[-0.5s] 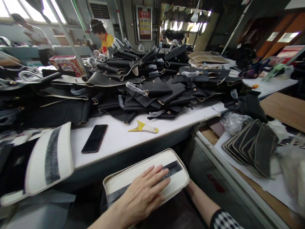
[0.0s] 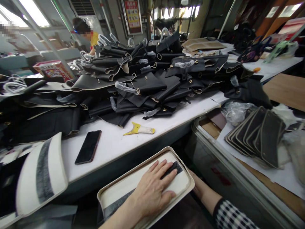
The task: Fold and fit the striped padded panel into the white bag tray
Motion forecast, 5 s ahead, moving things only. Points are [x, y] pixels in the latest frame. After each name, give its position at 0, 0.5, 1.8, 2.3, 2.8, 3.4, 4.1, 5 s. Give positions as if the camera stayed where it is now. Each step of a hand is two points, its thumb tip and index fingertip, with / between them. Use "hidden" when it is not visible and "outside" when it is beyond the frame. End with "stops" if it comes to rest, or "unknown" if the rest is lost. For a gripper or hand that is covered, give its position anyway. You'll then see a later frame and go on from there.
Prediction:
white bag base panel with black stripe: [147, 188] [145, 189] [142, 192] [141, 193] [146, 187] [144, 189] [141, 195] [141, 193]
left hand: [176, 195]/[178, 171] [178, 195]/[180, 172] [177, 192]/[178, 180] [175, 180]/[177, 177] [170, 151]/[173, 154] [171, 155]/[177, 160] [170, 166]/[174, 167] [152, 181]/[157, 180]

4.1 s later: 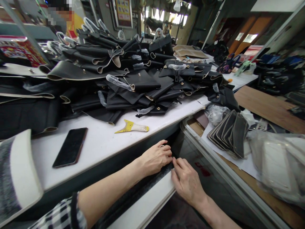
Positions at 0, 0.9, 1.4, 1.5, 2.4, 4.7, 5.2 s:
white bag base panel with black stripe: [138, 193] [139, 191] [138, 190] [139, 191] [138, 192] [146, 181] [148, 187]
left hand: [167, 162]/[170, 163] [151, 178]/[155, 176] [148, 190]/[148, 177] [147, 191]/[148, 177] [149, 186]/[149, 175] [156, 165]/[157, 152] [149, 169]/[151, 160]
right hand: [174, 168]/[170, 160] [168, 161]/[173, 157] [166, 160]/[173, 158] [167, 161]/[174, 159] [160, 178]/[154, 178] [138, 148]/[140, 152] [131, 149]/[142, 160]

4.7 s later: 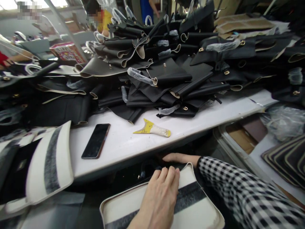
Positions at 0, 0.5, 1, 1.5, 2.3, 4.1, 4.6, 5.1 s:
white bag base panel with black stripe: [161, 209] [163, 217] [157, 217] [155, 220] [151, 223] outside [148, 220] outside
left hand: [176, 189]/[179, 170] [166, 194]/[170, 182] [134, 196]/[136, 187] [133, 196]/[136, 191] [116, 205]/[122, 195] [104, 219]/[112, 209] [120, 194]/[129, 195] [106, 213]/[117, 202]
right hand: [156, 153]/[158, 158] [147, 159]/[159, 172] [146, 171]/[156, 176] [137, 177]/[150, 181] [133, 178]/[142, 178] unknown

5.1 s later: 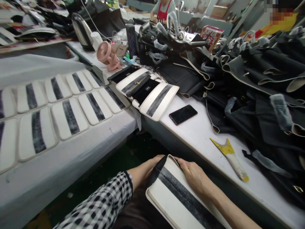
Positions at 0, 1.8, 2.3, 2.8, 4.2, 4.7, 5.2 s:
white bag base panel with black stripe: [182, 197] hidden hidden outside [199, 216] [198, 212] [189, 202]
left hand: [169, 161]/[170, 161] [202, 206]/[190, 192] unknown

